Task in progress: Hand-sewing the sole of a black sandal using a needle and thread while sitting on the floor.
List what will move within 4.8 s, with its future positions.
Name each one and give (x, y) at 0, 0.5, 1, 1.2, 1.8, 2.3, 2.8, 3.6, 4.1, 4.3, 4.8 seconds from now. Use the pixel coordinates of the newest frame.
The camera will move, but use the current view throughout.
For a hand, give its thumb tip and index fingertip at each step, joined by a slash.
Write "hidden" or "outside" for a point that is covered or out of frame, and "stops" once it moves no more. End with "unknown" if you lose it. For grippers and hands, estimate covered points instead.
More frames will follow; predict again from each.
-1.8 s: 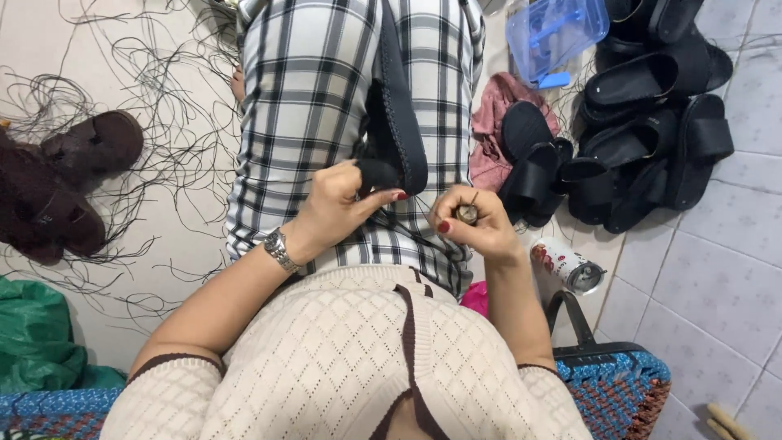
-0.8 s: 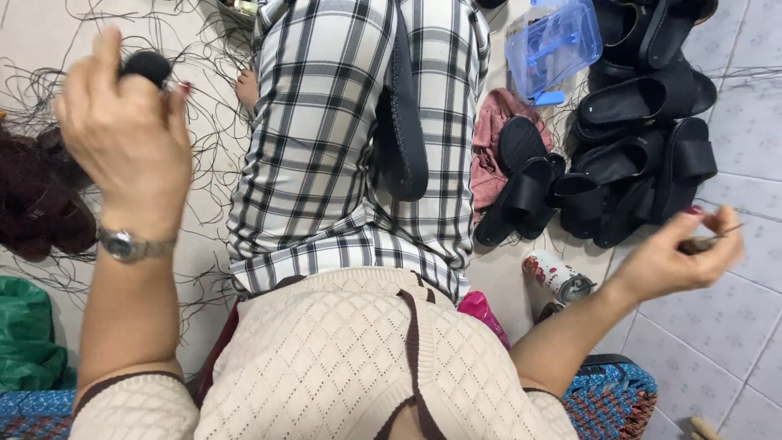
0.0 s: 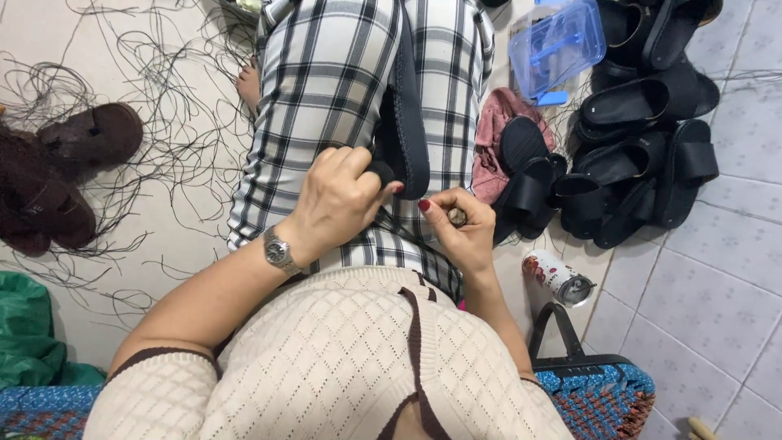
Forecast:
black sandal with stitched sole: (406, 116) (404, 94) (413, 94) (413, 94) (412, 99) (413, 93) (412, 97) (414, 90) (419, 99) stops
wooden-handled sewing awl: (456, 216) (427, 183) (453, 259) (487, 294) (449, 190) (450, 185) (443, 192) (434, 189) (459, 201) (469, 206) (491, 217)
black sewing thread: (413, 202) (392, 179) (415, 225) (405, 237) hidden hidden hidden (415, 191) (415, 194) (444, 205) (442, 206)
left hand: (400, 180)/(365, 189) (394, 198)/(376, 184) (407, 200)/(378, 203) (347, 163)/(334, 178) (407, 196)/(363, 167) (406, 170)/(385, 161) (412, 185)/(389, 147) (387, 207)/(404, 196) (388, 203)/(397, 190) (394, 194)/(405, 161) (398, 187)/(394, 176)
right hand: (421, 204)/(423, 209) (393, 170)/(415, 151) (423, 248)/(424, 248) (454, 290)/(428, 277) (455, 204)/(431, 174) (454, 203)/(429, 172) (446, 201)/(423, 185) (445, 199)/(435, 185) (481, 234)/(449, 200) (479, 246)/(472, 215) (463, 218)/(463, 219)

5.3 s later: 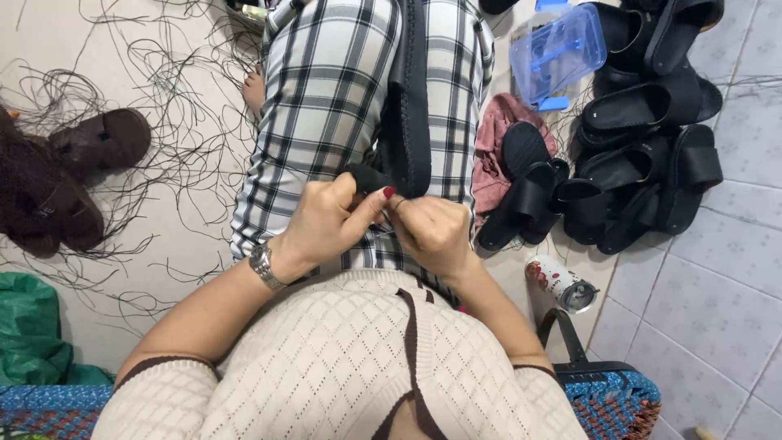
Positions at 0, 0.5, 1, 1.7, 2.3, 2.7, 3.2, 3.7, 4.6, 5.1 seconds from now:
wooden-handled sewing awl: (398, 204) (519, 217) (454, 218) (452, 316) (446, 198) (445, 196) (427, 187) (416, 179) (421, 194) (452, 207)
black sewing thread: (391, 202) (431, 202) (409, 203) (389, 241) hidden hidden hidden hidden (400, 191) (444, 213)
left hand: (381, 193)/(369, 207) (368, 193)/(352, 187) (396, 183)/(358, 191) (324, 172)/(310, 183) (399, 203)/(374, 181) (412, 189)/(386, 163) (410, 187)/(381, 159) (412, 173)/(374, 169) (379, 199)/(386, 184) (390, 211)/(403, 179)
right hand: (404, 205)/(394, 201) (503, 196)/(509, 170) (420, 204)/(422, 212) (442, 294)/(410, 286) (457, 215)/(424, 183) (449, 208)/(420, 186) (436, 196)/(414, 184) (428, 190)/(416, 174) (427, 200)/(425, 188) (488, 259)/(465, 219)

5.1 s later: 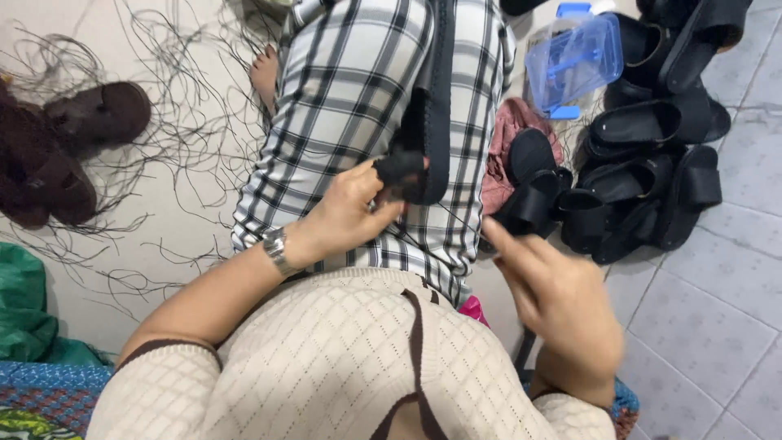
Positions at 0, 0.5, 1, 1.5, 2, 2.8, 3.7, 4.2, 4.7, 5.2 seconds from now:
black sandal with stitched sole: (431, 110) (429, 93) (434, 104) (439, 114) (439, 114) (434, 96) (435, 104) (428, 114) (430, 111) (427, 107)
wooden-handled sewing awl: (466, 211) (494, 225) (512, 197) (426, 206) (730, 240) (472, 168) (473, 201) (476, 271) (451, 198) (438, 190)
black sewing thread: (459, 218) (451, 206) (467, 192) (420, 196) (476, 202) (429, 177) (431, 185) (410, 227) hidden hidden
left hand: (403, 211)/(419, 180) (424, 195)/(405, 188) (426, 199)/(397, 183) (413, 190)/(400, 210) (192, 50)/(178, 81) (430, 185)/(420, 174) (407, 155)/(382, 172) (313, 144)/(331, 152) (415, 205)/(388, 176) (423, 188)/(401, 162)
right hand: (501, 266)/(482, 225) (462, 221)/(466, 220) (482, 192)/(484, 193) (428, 212)/(426, 199) (724, 198)/(732, 198) (437, 159)/(456, 112) (437, 188)/(441, 197) (444, 268)/(421, 253) (465, 212)/(436, 184) (457, 210)/(432, 192)

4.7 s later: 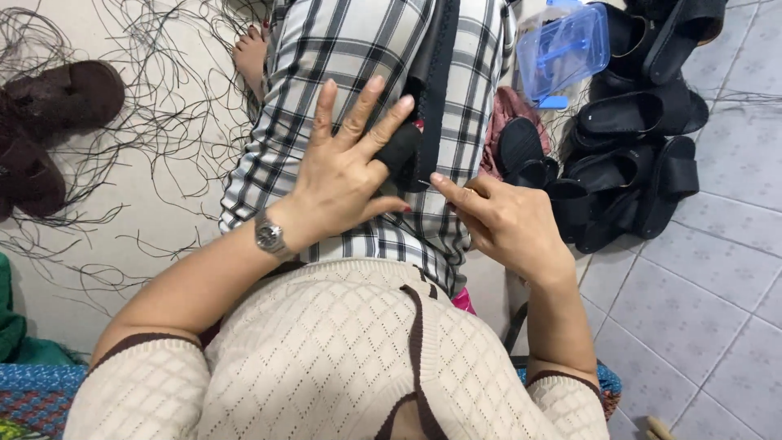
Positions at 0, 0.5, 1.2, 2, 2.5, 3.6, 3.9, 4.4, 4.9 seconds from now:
black sandal with stitched sole: (429, 100) (426, 96) (422, 95) (426, 100) (435, 99) (384, 134) (379, 131) (380, 132) (383, 136)
wooden-handled sewing awl: (450, 191) (436, 182) (423, 185) (459, 200) (481, 208) (381, 207) (375, 203) (373, 201) (383, 216)
black sewing thread: hidden hidden (407, 186) (420, 192) (436, 203) hidden hidden hidden hidden
left hand: (411, 197)/(384, 167) (420, 180)/(398, 153) (391, 205)/(403, 200) (401, 204)/(403, 190) (418, 189)/(405, 177) (378, 207)/(352, 211) (377, 203)/(351, 208) (379, 209)/(355, 205) (368, 217)/(345, 211)
right hand: (463, 205)/(435, 176) (454, 202)/(430, 184) (440, 195)/(436, 184) (477, 211)/(453, 188) (447, 215)/(451, 217) (396, 215)/(370, 188) (395, 216)/(368, 192) (389, 210)/(364, 191) (390, 219)/(376, 206)

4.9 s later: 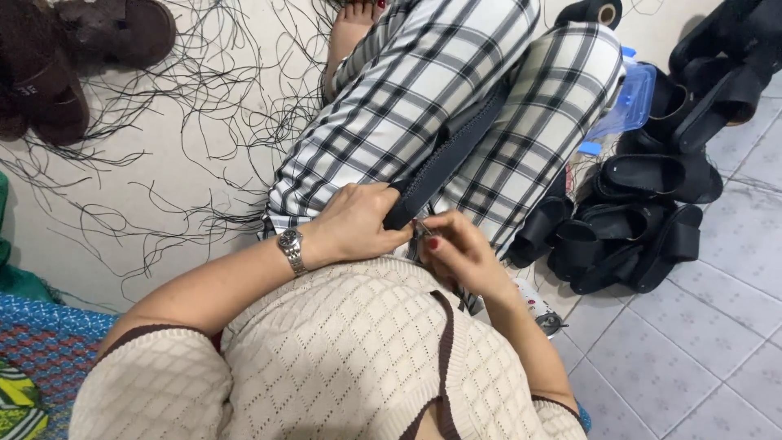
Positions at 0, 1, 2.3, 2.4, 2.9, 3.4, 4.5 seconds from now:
black sandal with stitched sole: (447, 154) (438, 148) (454, 160) (461, 158) (467, 156) stops
wooden-handled sewing awl: (426, 231) (412, 211) (425, 230) (428, 227) (467, 245) (504, 262) hidden
black sewing thread: hidden hidden (409, 203) (412, 202) (449, 226) (465, 229) (367, 176)
left hand: (411, 229)/(386, 216) (402, 226)/(386, 209) (408, 234)/(386, 211) (413, 232)/(381, 214) (410, 217)/(386, 160) (413, 216)/(399, 148) (305, 152)/(284, 122)
right hand: (433, 237)/(421, 220) (408, 209)/(409, 192) (429, 234)/(432, 216) (430, 235)/(433, 216) (481, 284)/(467, 257) (492, 251)/(490, 246) (476, 249)/(473, 216)

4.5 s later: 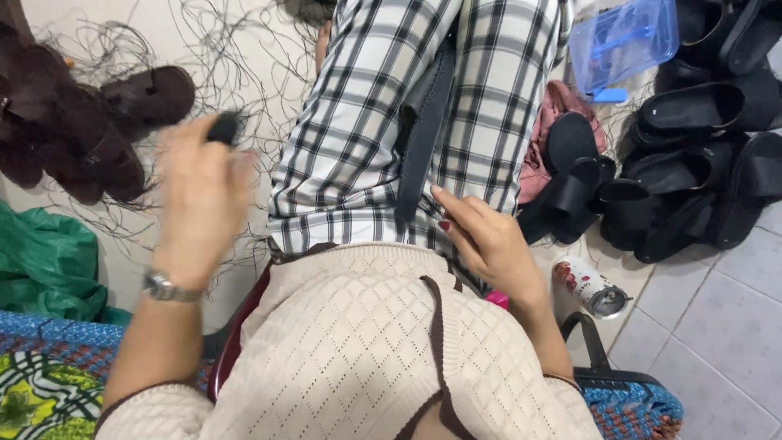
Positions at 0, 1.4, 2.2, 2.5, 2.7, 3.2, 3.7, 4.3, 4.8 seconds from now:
black sandal with stitched sole: (423, 141) (402, 134) (406, 131) (399, 133) (406, 128) (409, 128) (411, 128) (409, 126) (399, 135)
wooden-handled sewing awl: hidden (389, 196) (377, 200) (374, 196) (392, 197) (399, 199) (397, 198) (426, 209) (451, 219)
black sewing thread: (330, 177) hidden hidden hidden (350, 196) (351, 189) (357, 185) (380, 198) (409, 197)
left hand: (267, 167)/(243, 147) (388, 199)/(363, 209) (389, 203)/(366, 206) (376, 212)/(359, 193) (328, 212)/(329, 199) (322, 201)/(325, 191) (340, 199)/(348, 180) (369, 203)/(342, 192) (362, 196)/(342, 176)
right hand: (446, 222)/(431, 190) (409, 211)/(384, 189) (389, 195)/(361, 170) (384, 196)/(363, 168) (397, 204)/(383, 166) (404, 207)/(387, 167) (404, 209)/(388, 171) (421, 223)/(401, 197) (419, 221)/(424, 201)

